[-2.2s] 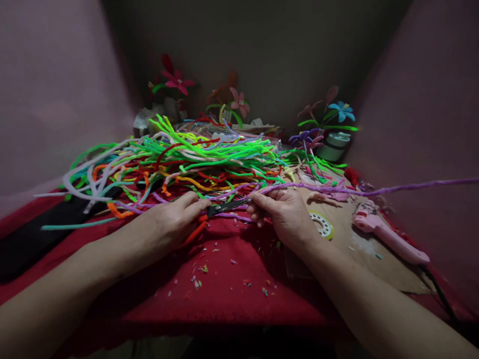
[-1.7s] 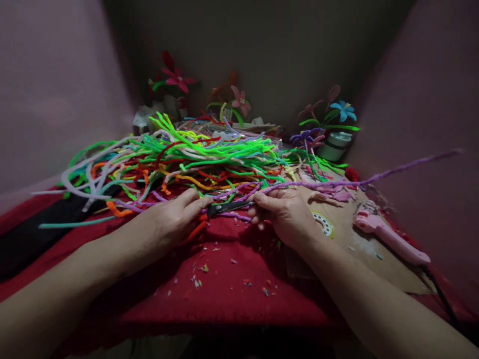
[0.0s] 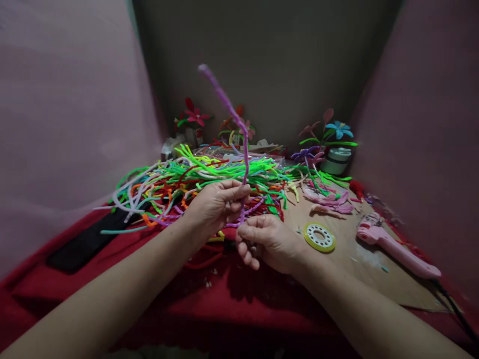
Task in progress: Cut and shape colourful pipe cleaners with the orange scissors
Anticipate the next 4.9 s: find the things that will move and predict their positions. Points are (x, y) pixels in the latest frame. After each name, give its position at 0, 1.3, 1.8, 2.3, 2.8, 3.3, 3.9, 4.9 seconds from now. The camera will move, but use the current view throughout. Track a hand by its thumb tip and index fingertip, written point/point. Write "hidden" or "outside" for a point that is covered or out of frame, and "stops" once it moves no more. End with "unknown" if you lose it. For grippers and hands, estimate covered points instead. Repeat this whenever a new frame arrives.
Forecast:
long twisted purple pipe cleaner: (246, 155) (225, 171) (235, 179) (234, 193) (243, 207) (246, 211) (248, 210) (260, 209)
left hand: (253, 189)/(245, 193) (233, 180)/(232, 181) (247, 190)/(239, 196) (242, 182)/(235, 189) (249, 195)/(244, 198) (249, 197)/(247, 199) (251, 197)/(248, 199) (219, 237)/(220, 241)
right hand: (236, 229)/(239, 242) (239, 240)/(235, 248) (247, 212)/(239, 222) (246, 217)/(243, 231) (244, 216)/(235, 224) (248, 213)/(243, 218) (250, 215)/(249, 224) (260, 204)/(252, 204)

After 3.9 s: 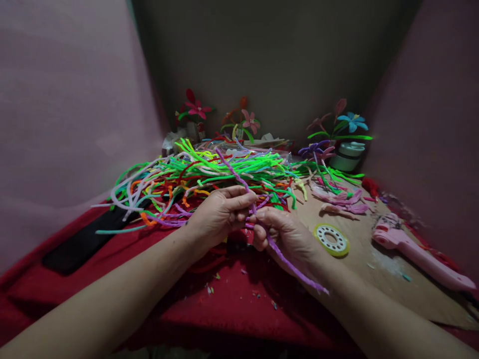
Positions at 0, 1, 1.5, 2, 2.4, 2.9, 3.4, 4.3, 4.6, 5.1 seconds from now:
orange and yellow handled scissors: (228, 246) (224, 250) (219, 245) (218, 215) (220, 214) (220, 213) (219, 216) (231, 251) (226, 253) (226, 253)
long twisted purple pipe cleaner: (254, 210) (267, 209) (268, 202) (263, 205) (264, 205) (261, 205) (262, 206) (270, 203) (257, 202) (237, 188)
left hand: (258, 196)/(254, 198) (222, 239)/(223, 242) (208, 241)/(218, 236) (197, 223)/(218, 205) (201, 220)/(220, 204) (203, 222)/(220, 203) (203, 228)/(221, 208) (244, 231)/(254, 219) (264, 194)/(261, 201) (237, 176)/(239, 180)
right hand: (257, 216)/(256, 227) (268, 204)/(259, 204) (267, 202)/(267, 200) (265, 207)/(267, 204) (266, 207)/(267, 204) (263, 208)/(265, 206) (262, 208)/(264, 205) (270, 204)/(272, 203) (260, 210)/(260, 211) (252, 225)/(253, 235)

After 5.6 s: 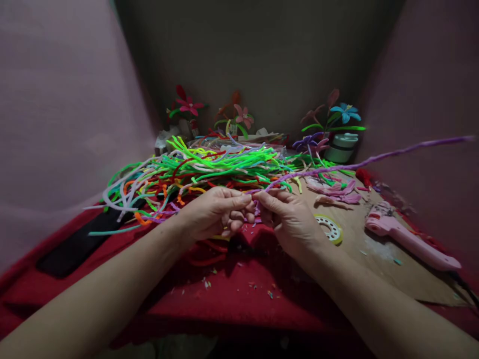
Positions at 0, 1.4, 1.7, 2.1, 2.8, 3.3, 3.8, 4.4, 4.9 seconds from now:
long twisted purple pipe cleaner: (352, 167) (346, 193) (323, 252) (321, 216) (329, 210) (326, 212) (302, 173) (267, 194) (264, 195)
left hand: (253, 201)/(253, 212) (248, 218)/(247, 226) (249, 221)/(246, 227) (243, 208)/(244, 218) (248, 215)/(247, 225) (248, 209)/(250, 217) (249, 216)/(237, 228) (255, 221)/(241, 228) (261, 208)/(259, 215)
right hand: (258, 195)/(258, 200) (250, 207)/(253, 211) (253, 215)/(250, 219) (259, 203)/(264, 204) (251, 206)/(256, 206) (252, 208)/(255, 208) (273, 179)/(276, 183) (277, 177)/(284, 181) (266, 187)/(267, 189)

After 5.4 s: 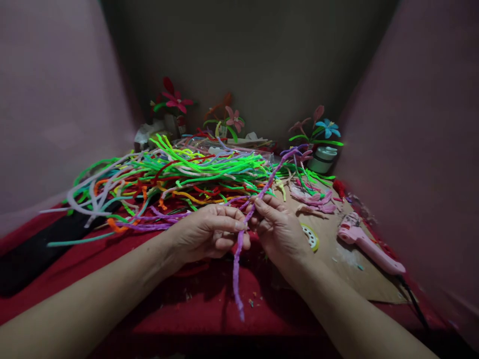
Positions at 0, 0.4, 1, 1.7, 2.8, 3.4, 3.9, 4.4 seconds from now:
orange and yellow handled scissors: (204, 263) (204, 263) (204, 263) (204, 263) (204, 263) (208, 256) (181, 225) (193, 238)
long twisted purple pipe cleaner: (251, 213) (251, 220) (240, 219) (243, 214) (235, 222) (260, 280) (251, 288) (259, 293)
left hand: (246, 228)/(242, 231) (247, 236)/(239, 234) (238, 222)/(229, 231) (236, 226)/(236, 239) (231, 232)/(223, 237) (200, 253)/(201, 254) (174, 237)/(170, 242) (177, 240)/(177, 249)
right hand: (256, 200)/(257, 200) (253, 202)/(258, 204) (240, 212)/(241, 216) (238, 213)/(239, 221) (275, 185)/(277, 186) (258, 199)/(262, 205) (250, 208)/(255, 216) (244, 216)/(254, 224)

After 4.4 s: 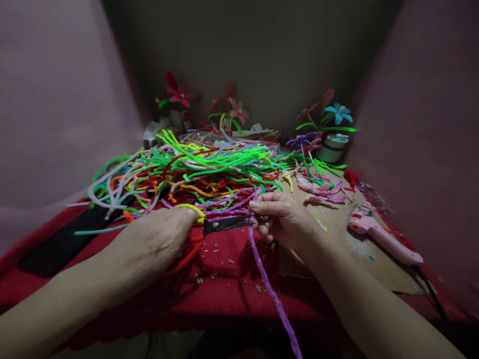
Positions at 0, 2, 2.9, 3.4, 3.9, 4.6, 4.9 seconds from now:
orange and yellow handled scissors: (201, 227) (210, 238) (217, 232) stops
long twisted purple pipe cleaner: (264, 277) (268, 289) (240, 255) (248, 201) (247, 203) (241, 205) (197, 244)
left hand: (186, 229)/(186, 237) (191, 231)/(204, 234) (244, 221)/(246, 220) (251, 207)/(248, 223) (239, 215)/(239, 220) (241, 210)/(238, 221) (235, 210)/(233, 215)
right hand: (249, 205)/(259, 213) (240, 232)/(249, 238) (253, 192)/(256, 199) (249, 204)/(246, 199) (248, 198)/(249, 202) (243, 204)/(244, 207) (245, 202)/(243, 205)

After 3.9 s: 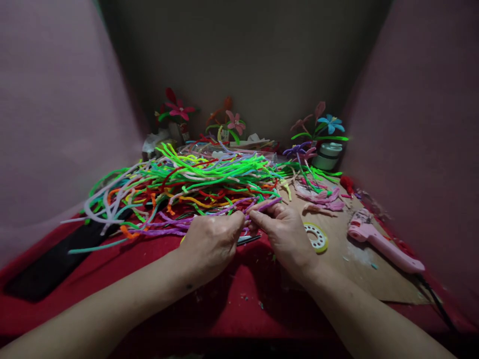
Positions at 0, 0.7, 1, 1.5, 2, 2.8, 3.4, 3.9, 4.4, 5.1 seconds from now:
orange and yellow handled scissors: (238, 241) (238, 241) (238, 241) (238, 241) (238, 241) (238, 241) (216, 246) (218, 246) (216, 251) (209, 258)
long twisted purple pipe cleaner: (247, 214) (241, 217) (198, 260) (198, 255) (233, 229) (193, 205) (213, 214) (212, 214) (205, 202) (192, 200)
bunch of purple pipe cleaners: (223, 228) (223, 228) (223, 228) (223, 228) (223, 228) (223, 228) (213, 218) (215, 215) (209, 201) (191, 200)
left hand: (239, 226)/(239, 232) (241, 222)/(238, 234) (235, 223)/(233, 228) (237, 223)/(235, 230) (239, 231)/(239, 243) (195, 210)/(188, 217) (192, 224)/(199, 220) (192, 218)/(191, 223) (188, 206)/(191, 207) (184, 203)/(186, 204)
right hand: (248, 210)/(249, 214) (243, 216)/(244, 219) (245, 215)/(244, 217) (258, 200)/(261, 201) (273, 189)/(279, 194) (267, 194)/(270, 196) (230, 247)/(219, 238) (235, 250)/(218, 236) (234, 254)/(220, 246) (230, 258)/(216, 253)

